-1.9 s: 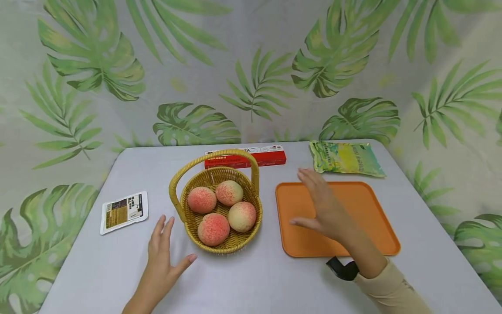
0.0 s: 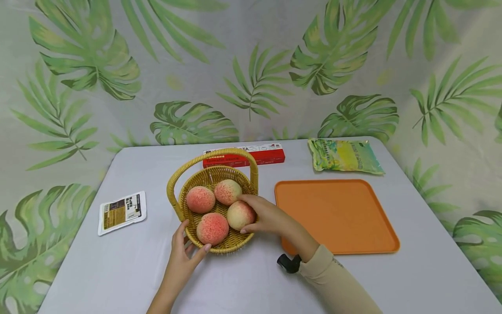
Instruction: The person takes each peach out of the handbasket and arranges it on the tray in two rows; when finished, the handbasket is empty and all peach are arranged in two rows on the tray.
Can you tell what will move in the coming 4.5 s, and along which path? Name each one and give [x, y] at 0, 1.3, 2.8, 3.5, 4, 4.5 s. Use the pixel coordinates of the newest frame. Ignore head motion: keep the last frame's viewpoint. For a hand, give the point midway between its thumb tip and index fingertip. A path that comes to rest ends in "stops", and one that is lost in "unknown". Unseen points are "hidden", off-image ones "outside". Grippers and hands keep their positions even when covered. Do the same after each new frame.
pale yellow and pink peach: [241, 215] [240, 216] [299, 188] stops
right hand: [242, 214] [240, 214] [302, 186] [302, 186] [303, 184] [293, 184]

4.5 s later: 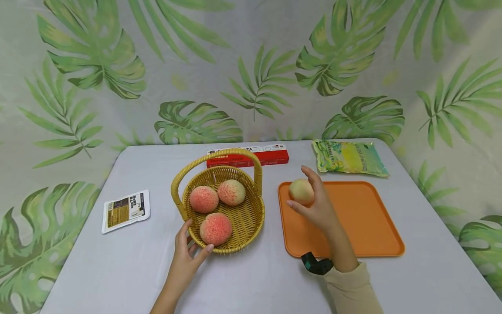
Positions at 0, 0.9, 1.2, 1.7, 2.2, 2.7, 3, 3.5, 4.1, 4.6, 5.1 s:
right hand: [297, 185] [243, 211] [240, 214] [236, 217] [231, 219] [226, 222] [224, 224] [221, 226] [218, 226] stops

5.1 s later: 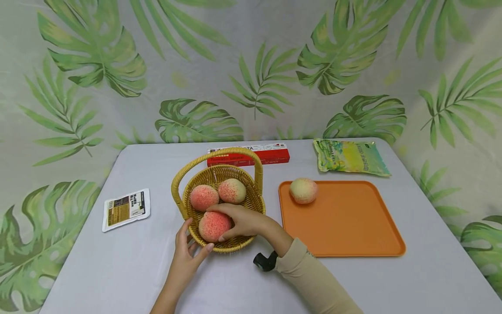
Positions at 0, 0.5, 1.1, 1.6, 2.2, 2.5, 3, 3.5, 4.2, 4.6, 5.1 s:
pink peach: [215, 226] [213, 222] [249, 209] [327, 186] [339, 192] stops
right hand: [217, 224] [216, 221] [255, 208] [331, 182] [343, 188] [344, 188] [343, 187] [345, 187] [348, 186] [344, 175] [261, 192]

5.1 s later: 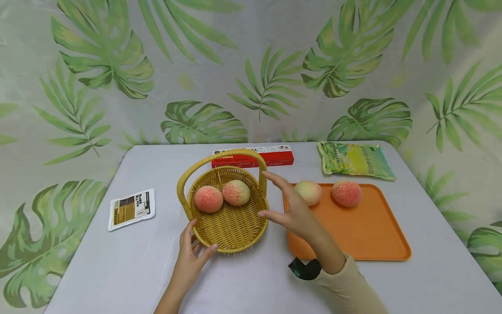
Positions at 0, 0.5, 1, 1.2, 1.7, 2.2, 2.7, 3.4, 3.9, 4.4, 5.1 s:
pink and pale yellow peach: [236, 193] [236, 193] [236, 193] [236, 193] [236, 193] [236, 192] [235, 192] [234, 194] [234, 193] [234, 194] [302, 213]
right hand: [266, 193] [241, 194] [240, 192] [239, 192] [237, 191] [236, 189] [234, 189] [235, 191] [234, 190] [236, 193] [307, 211]

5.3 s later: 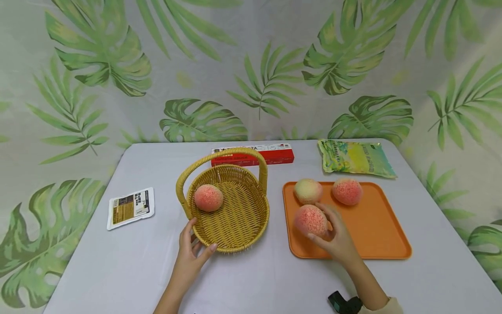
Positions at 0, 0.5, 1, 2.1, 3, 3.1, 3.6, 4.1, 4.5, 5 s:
pink and pale yellow peach: [311, 222] [314, 230] stops
right hand: [314, 218] [319, 227] [320, 227] [244, 200] [217, 194] [216, 194] [212, 198] stops

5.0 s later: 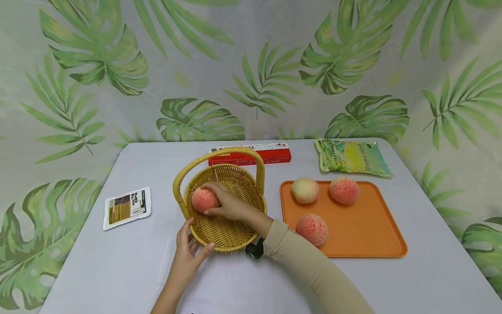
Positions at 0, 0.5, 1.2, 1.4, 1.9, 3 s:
pink peach: [206, 200] [205, 202] [207, 203] [207, 203] [257, 199] [355, 230]
right hand: [206, 199] [206, 200] [208, 201] [209, 202] [264, 201] [357, 225]

